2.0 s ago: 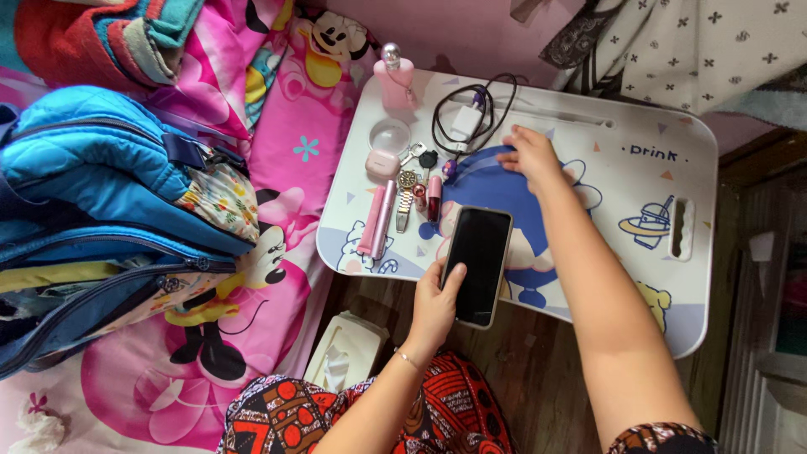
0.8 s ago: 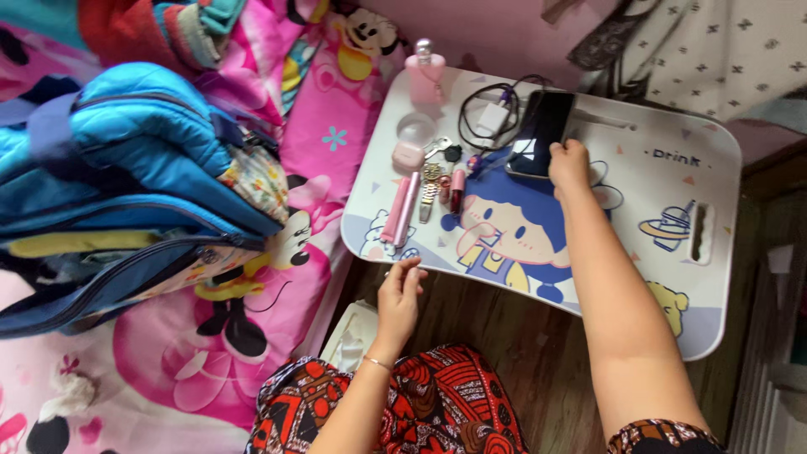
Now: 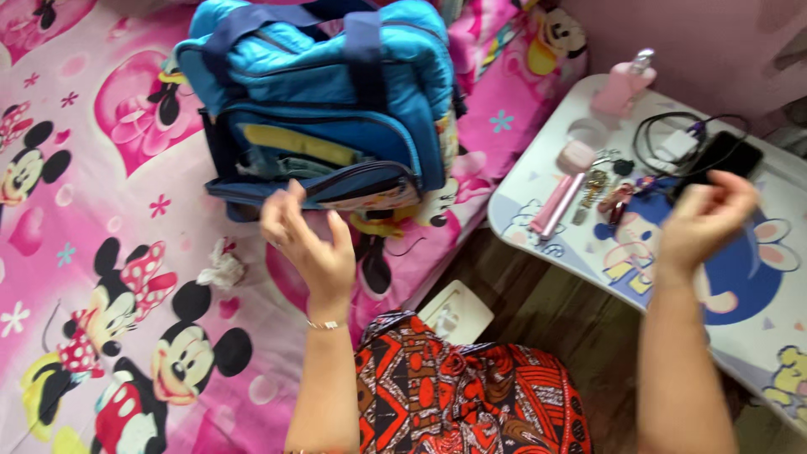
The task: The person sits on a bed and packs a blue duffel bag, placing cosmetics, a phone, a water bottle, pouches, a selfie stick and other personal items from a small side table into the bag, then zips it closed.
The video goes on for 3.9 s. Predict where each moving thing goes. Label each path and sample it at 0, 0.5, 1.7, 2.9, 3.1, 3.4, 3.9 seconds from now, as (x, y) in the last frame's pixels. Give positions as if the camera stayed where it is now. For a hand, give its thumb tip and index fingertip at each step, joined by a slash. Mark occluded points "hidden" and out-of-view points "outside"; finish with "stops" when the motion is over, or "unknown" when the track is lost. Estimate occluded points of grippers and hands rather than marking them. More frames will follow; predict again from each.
blue quilted duffel bag: (325, 107) (337, 109) (338, 115) (334, 106) (314, 101) (317, 92) (317, 92)
pink square compact: hidden hidden hidden (371, 138) (467, 176) (638, 240) (668, 227)
black round compact: hidden hidden hidden hidden hidden (270, 152) (477, 198)
left hand: (335, 216)/(310, 190) (313, 232)/(319, 211) (314, 244)/(323, 223) (325, 199)/(320, 174) (316, 193)/(310, 161) (282, 141)/(267, 134) (451, 184)/(471, 188)
right hand: (693, 188)/(707, 178) (369, 215)/(348, 186) (370, 174)/(367, 162) (396, 138)/(382, 136) (495, 183)/(475, 168) (645, 257)/(642, 250) (658, 235)/(663, 233)

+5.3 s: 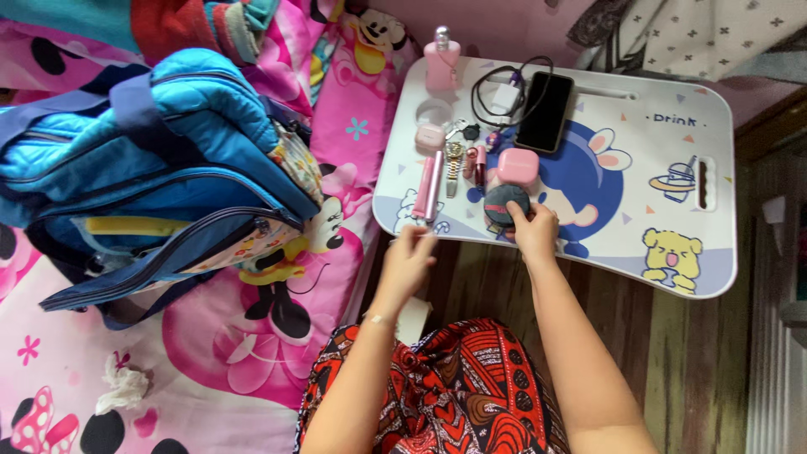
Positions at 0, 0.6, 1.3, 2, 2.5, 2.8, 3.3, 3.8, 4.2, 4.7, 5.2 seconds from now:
blue quilted duffel bag: (151, 177) (151, 177) (165, 193) (177, 172) (166, 173) (162, 177) (166, 172) (183, 171) (203, 167) (172, 174) (139, 206)
black round compact: (507, 206) (466, 214) stops
left hand: (431, 234)/(426, 230) (149, 319)/(93, 299) (191, 338)/(181, 323) (176, 274)/(108, 258) (249, 197)/(249, 193) (220, 191)/(216, 198) (225, 181)/(219, 188) (33, 231)/(38, 244) (123, 271)/(138, 277) outside (72, 320)/(61, 311)
right hand: (511, 202)/(518, 208) (324, 225)/(322, 197) (274, 221)/(286, 215) (274, 188)/(284, 202) (268, 205)/(261, 180) (262, 205)/(268, 197) (252, 199)/(257, 188) (258, 214)/(260, 194) (256, 212)/(259, 181) (127, 180)/(98, 169) (127, 215)/(130, 170)

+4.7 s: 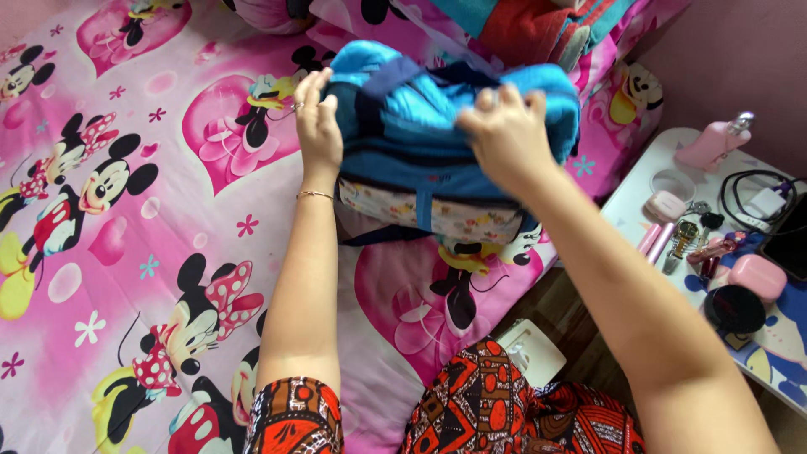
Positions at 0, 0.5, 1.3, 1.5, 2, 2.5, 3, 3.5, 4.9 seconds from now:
blue quilted duffel bag: (448, 139) (447, 159) (453, 186) (455, 190) (471, 193) (454, 195) (455, 201) (442, 207) (428, 179)
blue-green water bottle: hidden hidden hidden hidden hidden hidden (427, 259) (427, 259) (514, 174)
left hand: (336, 96)/(333, 73) (407, 236)/(408, 225) (316, 156)/(311, 153) (316, 163)/(309, 170) (380, 211)/(368, 200) (366, 237)/(373, 227) (479, 304)/(477, 260) (496, 321)/(489, 320) (492, 252)/(431, 202)
right hand: (472, 140)/(463, 123) (486, 174)/(506, 139) (468, 318)/(433, 263) (441, 311)/(443, 231) (375, 202)/(374, 192) (541, 173)/(547, 164) (571, 177)/(583, 154) (544, 132)/(551, 119) (552, 133)/(536, 98)

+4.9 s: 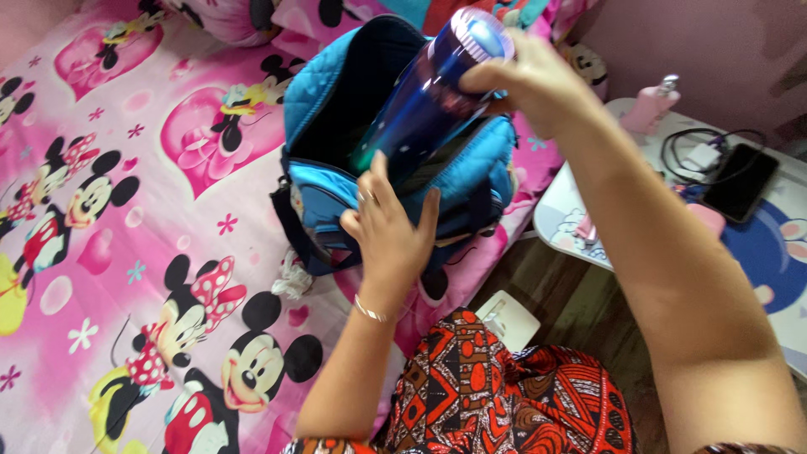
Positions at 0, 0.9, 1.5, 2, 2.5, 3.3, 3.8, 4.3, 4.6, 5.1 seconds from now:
blue quilted duffel bag: (393, 158) (398, 125) (398, 125) (398, 125) (398, 125) (410, 164) (413, 160) (404, 161) (394, 164) (382, 152)
blue-green water bottle: (429, 98) outside outside outside outside stops
purple cartoon notebook: hidden hidden hidden hidden hidden (415, 117) (413, 122) (400, 135) (650, 73) outside
left hand: (441, 197)/(383, 156) (742, 262)/(711, 185) (739, 281)/(733, 224) (730, 273)/(722, 214) (571, 127)/(538, 95) (493, 243)/(477, 208) (488, 247)/(477, 211) (490, 229)/(467, 197) (520, 224)/(483, 197) (549, 196)/(521, 169)
right hand: (474, 81)/(461, 56) (742, 220)/outside outside outside outside (448, 116)/(441, 106) (434, 101)/(435, 95) (457, 142)/(459, 130) (715, 76)/(699, 53) outside

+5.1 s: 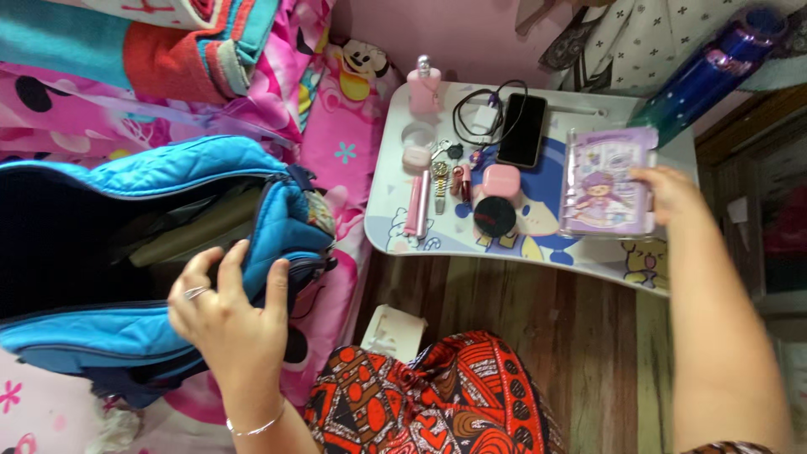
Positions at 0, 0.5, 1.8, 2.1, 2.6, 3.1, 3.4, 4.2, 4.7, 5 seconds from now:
blue quilted duffel bag: (145, 259) (152, 262) (238, 251) (239, 252) (213, 262) (163, 241) stops
purple cartoon notebook: (609, 183) (588, 175) (588, 155) (588, 155) (588, 155) (588, 155) (588, 155) (577, 168) (587, 162) (587, 162)
tan long wallet: hidden hidden (182, 249) (196, 250) (168, 215) (454, 230) (596, 232) (653, 199) (668, 193) (668, 193)
left hand: (285, 263)/(243, 248) (290, 266)/(246, 245) (273, 332)/(250, 305) (262, 331)/(240, 302) (232, 327)/(171, 306) (455, 241)/(427, 208) (582, 236)/(565, 205) (574, 218)/(588, 193) (553, 222)/(554, 177) (256, 224)/(190, 218)
right hand: (628, 167)/(629, 166) (602, 166)/(611, 171) (167, 214)/(160, 201) (212, 231)/(192, 210) (246, 218)/(223, 172) (498, 293)/(505, 228) (617, 282)/(639, 234) (665, 228)/(690, 210) (672, 224)/(709, 209) (496, 212)/(496, 196)

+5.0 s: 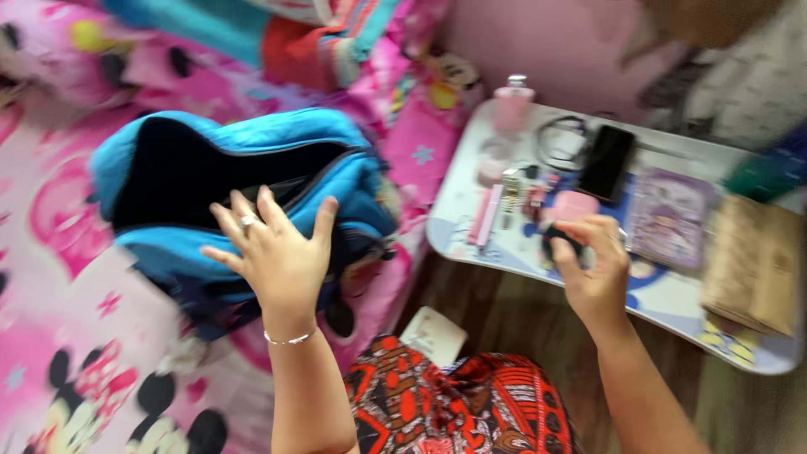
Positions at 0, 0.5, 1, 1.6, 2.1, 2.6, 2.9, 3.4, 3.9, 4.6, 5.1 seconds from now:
blue quilted duffel bag: (240, 208) (302, 227) (312, 232) (318, 233) (269, 228) (250, 198) (250, 213) (244, 216) (279, 233) (320, 223) (313, 229)
beige glasses case: hidden hidden hidden (242, 244) (369, 240) (652, 276) (689, 237) (686, 213) (632, 213) hidden hidden
off-white zip pouch: (294, 234) (294, 234) (294, 234) (294, 234) (294, 234) (294, 234) (294, 234) (294, 234) (294, 234) (304, 234) (236, 237)
left hand: (343, 206)/(293, 189) (349, 298)/(320, 277) (346, 302)/(316, 276) (347, 297)/(317, 271) (334, 278)/(289, 249) (325, 228)/(269, 206) (331, 248)/(291, 233) (336, 251)/(284, 230) (325, 298)/(305, 274) (322, 318)/(307, 294) (307, 303)/(293, 270)
right hand: (559, 243)/(563, 228) (308, 203)/(296, 190) (238, 210)/(229, 199) (242, 242)/(241, 209) (404, 289)/(427, 232) (665, 303)/(641, 294) (719, 260)/(669, 248) (693, 227)/(696, 240) (444, 226)/(433, 202) (346, 234)/(345, 211) (275, 217)/(270, 207)

